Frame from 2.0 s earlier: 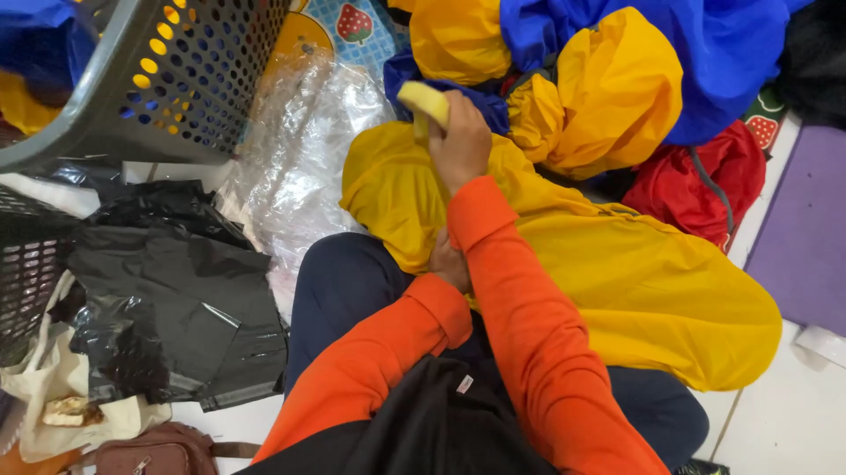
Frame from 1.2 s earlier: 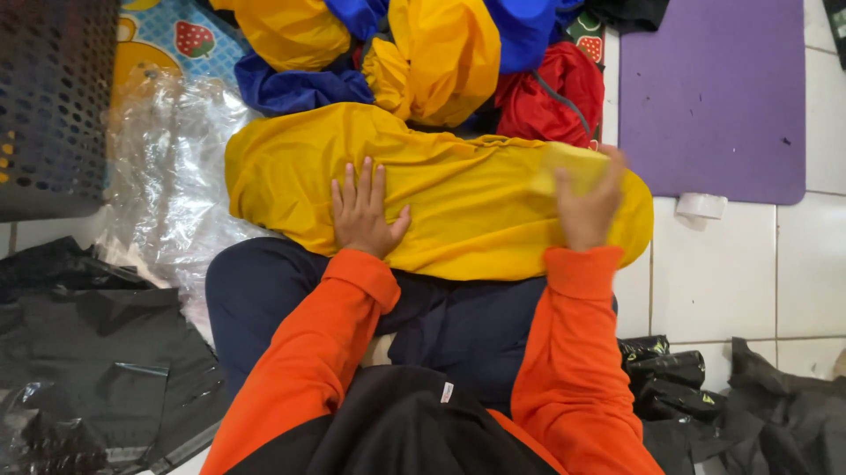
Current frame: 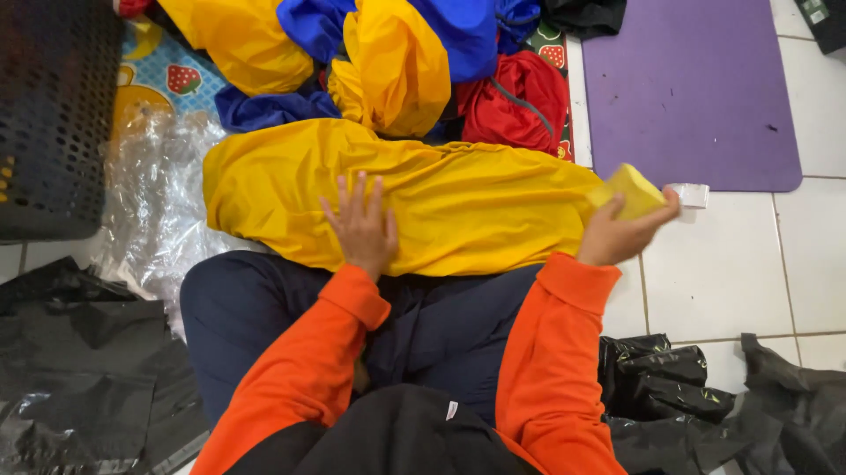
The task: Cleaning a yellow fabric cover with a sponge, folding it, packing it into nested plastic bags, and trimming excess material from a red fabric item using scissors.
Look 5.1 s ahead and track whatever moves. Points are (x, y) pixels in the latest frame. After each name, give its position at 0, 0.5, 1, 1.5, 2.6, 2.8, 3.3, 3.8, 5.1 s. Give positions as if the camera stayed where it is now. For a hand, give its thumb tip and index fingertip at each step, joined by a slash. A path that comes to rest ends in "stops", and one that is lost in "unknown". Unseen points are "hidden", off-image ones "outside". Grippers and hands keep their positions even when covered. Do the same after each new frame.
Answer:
yellow sponge: (629, 193) (596, 151) (543, 149) (563, 146) (569, 136) (464, 178) (451, 166) (528, 133) (408, 154)
yellow fabric cover: (407, 201) (401, 195) (403, 191) (418, 192) (415, 195) (416, 191) (402, 192) (394, 184) (379, 172)
left hand: (390, 209)/(382, 179) (468, 239)/(466, 195) (463, 229)/(455, 194) (459, 208)/(447, 163) (459, 211)/(443, 164) (447, 202)/(439, 170) (371, 214)/(347, 162) (371, 203)/(341, 147) (424, 227)/(423, 201)
right hand: (622, 196)/(672, 187) (592, 145)/(640, 128) (535, 146)/(576, 121) (561, 148)/(590, 123) (559, 132)/(596, 117) (457, 182)/(467, 149) (441, 168)/(462, 134) (525, 132)/(556, 111) (399, 157)/(418, 124)

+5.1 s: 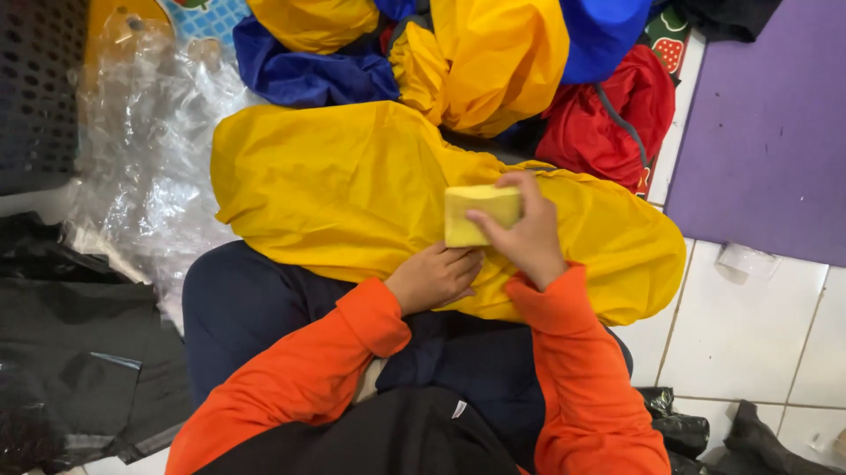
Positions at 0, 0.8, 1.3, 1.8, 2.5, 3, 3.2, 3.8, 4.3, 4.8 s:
yellow sponge: (480, 215) (561, 213) (524, 264) (523, 303) (554, 276) (520, 282) (604, 236) (546, 193) (358, 175) (317, 147)
yellow fabric cover: (436, 214) (440, 232) (446, 235) (452, 233) (463, 243) (456, 244) (442, 233) (440, 213) (440, 185) (416, 176)
left hand: (476, 290)/(481, 261) (438, 234)/(413, 181) (470, 281)/(474, 231) (486, 296)/(497, 249) (485, 302)/(488, 244) (482, 301)/(483, 245) (468, 308)/(470, 258) (444, 283)/(440, 240) (434, 264)/(437, 234) (428, 261)/(438, 234)
right hand: (468, 215)/(500, 183) (555, 210)/(577, 189) (526, 276)/(539, 241) (523, 307)/(535, 278) (556, 279)/(572, 255) (513, 286)/(539, 260) (607, 231)/(634, 217) (542, 191)/(568, 171) (358, 171)/(347, 143) (323, 150)/(307, 124)

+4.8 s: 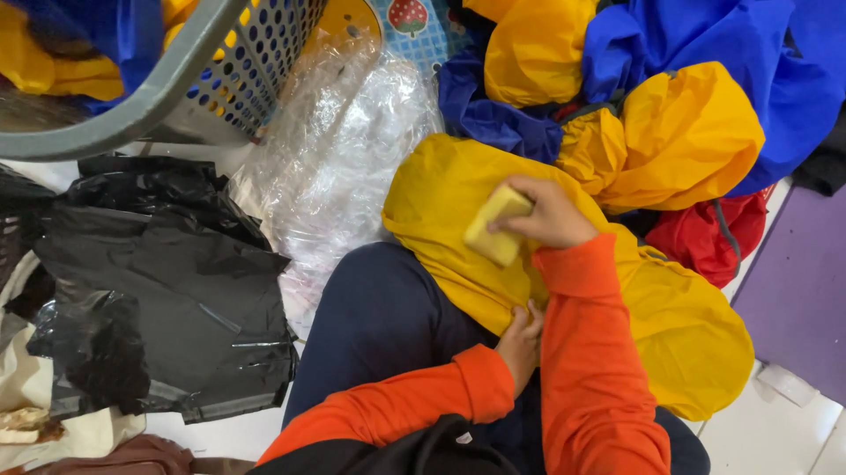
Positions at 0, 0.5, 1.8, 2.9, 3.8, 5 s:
yellow sponge: (497, 224) (483, 229) (537, 266) (593, 372) (756, 412) (782, 386)
yellow fabric cover: (542, 264) (532, 275) (563, 303) (561, 307) (569, 334) (591, 327)
left hand: (530, 348)/(544, 325) (535, 347)/(549, 318) (524, 303)/(508, 248) (540, 344)/(559, 300) (548, 327)/(558, 292) (619, 296)/(636, 274)
right hand: (502, 229)/(497, 202) (478, 236)/(472, 197) (536, 270)/(551, 237) (595, 372)/(613, 351) (754, 401)/(808, 429) (779, 377)/(827, 395)

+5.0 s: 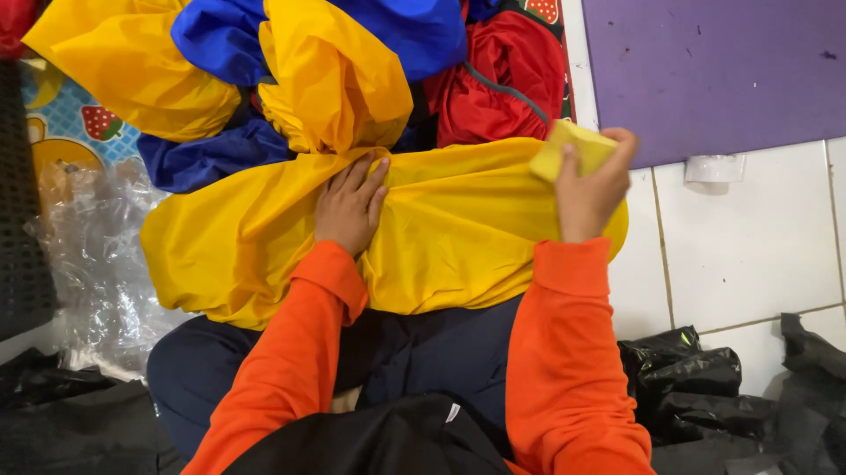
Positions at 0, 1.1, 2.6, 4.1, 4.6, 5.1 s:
yellow sponge: (571, 153) (627, 144) (600, 275) hidden hidden hidden
yellow fabric cover: (386, 231) (380, 226) (390, 224) (369, 228) (374, 229) (364, 232)
left hand: (384, 189)/(388, 159) (401, 208)/(382, 155) (400, 202)/(379, 153) (445, 296)/(452, 239) stops
right hand: (567, 147)/(604, 131) (634, 147)/(668, 125) (615, 265)/(630, 264) (597, 271)/(587, 260) (639, 238)/(632, 230) (634, 167)/(630, 169)

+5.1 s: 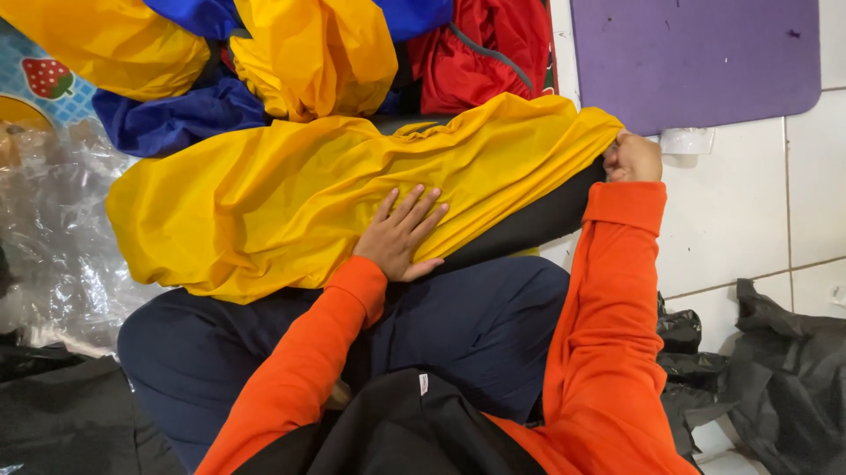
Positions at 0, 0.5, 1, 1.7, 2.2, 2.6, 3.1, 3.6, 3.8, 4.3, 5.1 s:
yellow fabric cover: (357, 198) (337, 200) (316, 200) (296, 217) (263, 230) (340, 273) (315, 178) (331, 164) (332, 167) (359, 180) (340, 169)
left hand: (443, 262)/(448, 206) (440, 261)/(436, 204) (415, 225)/(425, 206) (153, 250)/(60, 247) (0, 294)/(49, 281) outside/(45, 298) (321, 249)/(315, 247) (336, 215)/(340, 204) (327, 225)/(339, 209) (332, 228)/(317, 245) (333, 219)/(325, 228)
right hand: (626, 131)/(622, 134) (570, 105)/(562, 106) (551, 159)/(558, 148) (396, 172)/(404, 175) (380, 202)/(383, 206) (650, 177)/(639, 188) (423, 228)/(430, 201) (507, 180)/(512, 158) (514, 211)/(533, 174) (576, 211)/(584, 219) (524, 210)/(507, 195)

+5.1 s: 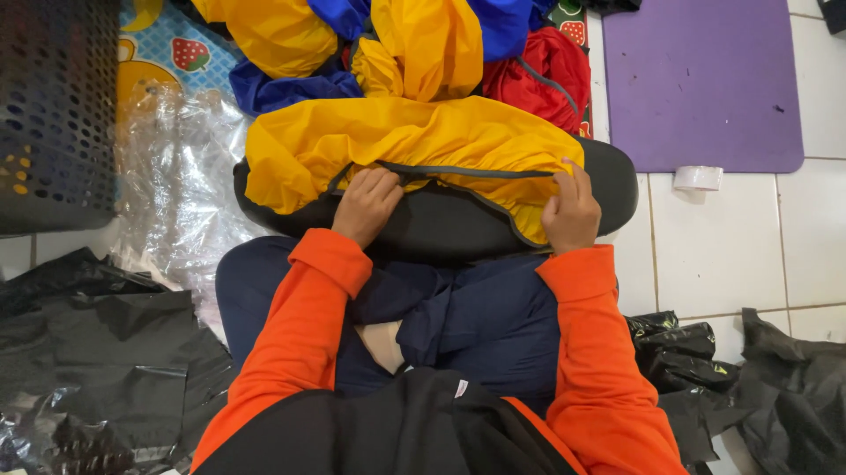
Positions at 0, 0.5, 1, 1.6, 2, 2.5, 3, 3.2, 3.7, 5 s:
yellow fabric cover: (416, 145) (418, 144) (430, 142) (462, 186) (473, 158) (476, 137) (476, 181) (476, 177) (452, 177) (419, 157)
left hand: (403, 186)/(396, 192) (397, 187)/(404, 178) (387, 173)/(387, 172) (273, 189)/(265, 180) (251, 143)/(245, 140) (412, 225)/(403, 231) (454, 201)/(436, 158) (393, 187)/(365, 140) (524, 229)/(535, 185) (526, 261)/(523, 236)
right hand: (567, 196)/(556, 178) (495, 178)/(482, 169) (483, 207)/(493, 188) (661, 204)/(671, 191) (699, 179)/(740, 167) (640, 209)/(641, 214) (525, 196)/(543, 159) (532, 190)/(552, 154) (557, 210)/(580, 181) (473, 159)/(472, 135)

